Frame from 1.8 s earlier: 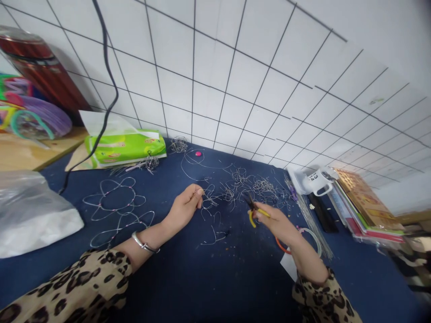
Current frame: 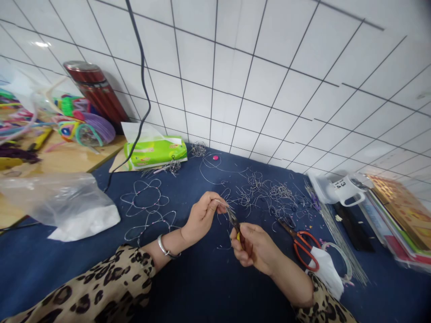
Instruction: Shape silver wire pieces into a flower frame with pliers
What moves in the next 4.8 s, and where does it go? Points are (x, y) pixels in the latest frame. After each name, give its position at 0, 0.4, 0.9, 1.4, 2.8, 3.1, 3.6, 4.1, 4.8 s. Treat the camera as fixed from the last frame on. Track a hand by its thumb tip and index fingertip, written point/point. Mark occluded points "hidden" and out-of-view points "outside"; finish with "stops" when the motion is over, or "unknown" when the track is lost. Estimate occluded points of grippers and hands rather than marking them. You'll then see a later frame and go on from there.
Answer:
yellow-handled pliers: (236, 231) (236, 230) (238, 234) (237, 230) (240, 229) (239, 225) (239, 227) (236, 226) (250, 220)
right hand: (242, 224)/(235, 235) (243, 224)/(234, 235) (243, 225)/(233, 235) (241, 225)/(234, 235) (241, 227)/(236, 237) (239, 229)/(235, 238) (237, 233)/(236, 239) (238, 233)/(233, 239) (246, 225)/(251, 221)

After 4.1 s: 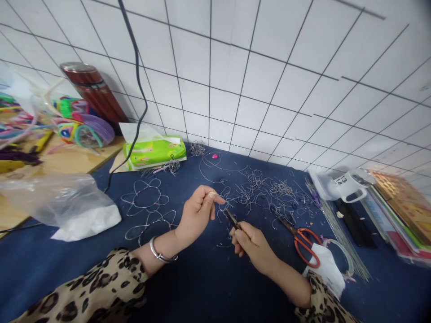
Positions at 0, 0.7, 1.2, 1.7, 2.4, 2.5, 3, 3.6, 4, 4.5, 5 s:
yellow-handled pliers: (233, 223) (248, 217) (267, 219) stops
small bunch of bent silver wire pieces: (219, 197) (223, 200) (230, 211) (232, 212) (232, 216) (231, 217) (228, 215) (226, 205) (222, 199) stops
bent silver wire piece: (224, 243) (224, 243) (224, 243) (224, 243) (224, 243) (224, 243) (224, 243) (224, 243) (224, 243) (222, 235) (229, 225)
left hand: (214, 194)/(218, 198) (219, 198)/(222, 201) (230, 207)/(231, 215) (232, 210)/(232, 219) (232, 210)/(236, 221) (233, 211)/(235, 222) (233, 217)/(231, 226) (228, 204)/(226, 213) (221, 196)/(222, 204) stops
right hand: (237, 231)/(232, 237) (246, 223)/(250, 218) (236, 226)/(242, 224) (240, 217)/(242, 220) (240, 220)/(240, 222) (239, 221)/(239, 224) (238, 224)/(229, 214) (235, 223)/(233, 216) (229, 238)/(233, 234) (225, 232)/(229, 229) (235, 222)/(233, 223)

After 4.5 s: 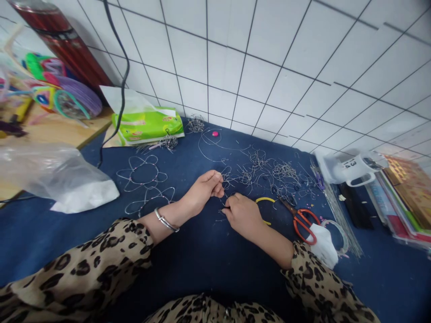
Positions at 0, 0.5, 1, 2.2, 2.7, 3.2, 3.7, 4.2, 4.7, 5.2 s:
small bunch of bent silver wire pieces: (223, 178) (225, 180) (231, 193) (212, 168) (209, 167) (210, 167) (212, 169) (217, 172) (223, 186) (222, 184)
bent silver wire piece: (222, 213) (231, 203) (235, 196) hidden hidden hidden hidden hidden hidden hidden
left hand: (221, 175)/(223, 182) (222, 176)/(224, 184) (234, 192)/(234, 201) (214, 168)/(216, 175) (209, 167)/(213, 170) (208, 168)/(212, 171) (210, 170)/(215, 173) (215, 172)/(218, 176) (225, 182)/(227, 189) (221, 180)/(225, 184)
right hand: (226, 210)/(229, 208) (236, 201)/(234, 202) (237, 202)/(232, 202) (228, 211)/(233, 211) (256, 188)/(258, 189) (228, 191)/(229, 193) (225, 193)/(229, 193) (238, 183)/(237, 186) (229, 189)/(228, 192) (228, 191)/(223, 188)

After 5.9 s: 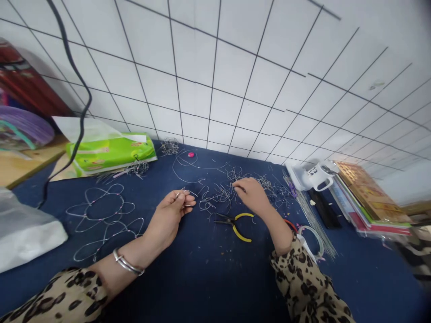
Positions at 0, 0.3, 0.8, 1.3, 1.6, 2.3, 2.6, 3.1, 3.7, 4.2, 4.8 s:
small bunch of bent silver wire pieces: (187, 191) (186, 192) (188, 192) (188, 194) (187, 193) (188, 193) (188, 193) (188, 193) (189, 194) (191, 195) (195, 208)
left hand: (187, 193)/(190, 193) (187, 194)/(190, 194) (187, 195)/(190, 194) (187, 194)/(191, 195) (187, 195)/(191, 195) (187, 195)/(192, 195) (187, 195)/(192, 195) (187, 195)/(192, 195) (187, 195)/(192, 195) (191, 197)/(195, 198) (188, 198)/(202, 202)
right hand: (236, 189)/(232, 189) (242, 192)/(241, 192) (247, 187)/(245, 188) (231, 199)/(230, 196) (236, 194)/(237, 196) (228, 199)/(233, 200) (237, 192)/(238, 195) (232, 200)/(234, 200) (237, 189)/(237, 192) (230, 195)/(230, 198) (214, 201)/(217, 205)

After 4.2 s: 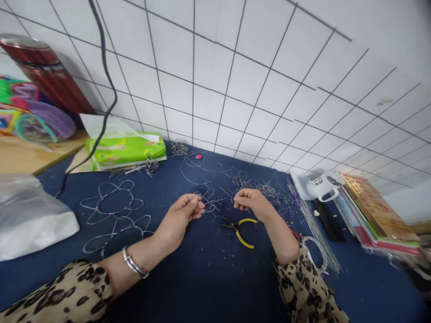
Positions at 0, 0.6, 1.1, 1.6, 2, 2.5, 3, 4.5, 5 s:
small bunch of bent silver wire pieces: (199, 196) (205, 209) (211, 213) (213, 222) (214, 224) (214, 224) (215, 224) (194, 203) (192, 207)
left hand: (199, 198)/(202, 199) (197, 199)/(210, 204) (207, 211)/(210, 211) (210, 220)/(210, 221) (210, 223)/(212, 225) (208, 223)/(210, 224) (211, 223)/(213, 232) (199, 205)/(198, 207) (189, 208)/(191, 211)
right hand: (237, 199)/(236, 202) (222, 204)/(223, 208) (213, 212)/(215, 216) (217, 222)/(217, 223) (211, 191)/(211, 187) (226, 190)/(226, 191) (219, 226)/(216, 227) (214, 222)/(212, 211) (228, 212)/(224, 201)

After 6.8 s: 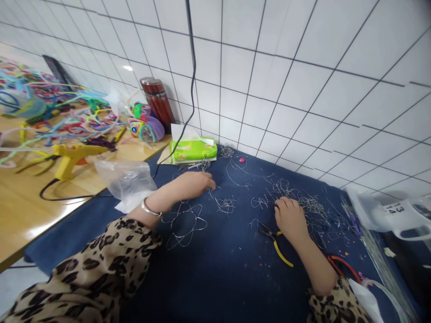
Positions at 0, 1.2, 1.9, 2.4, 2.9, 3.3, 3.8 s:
left hand: (208, 187)/(214, 191) (217, 201)/(217, 205) unknown

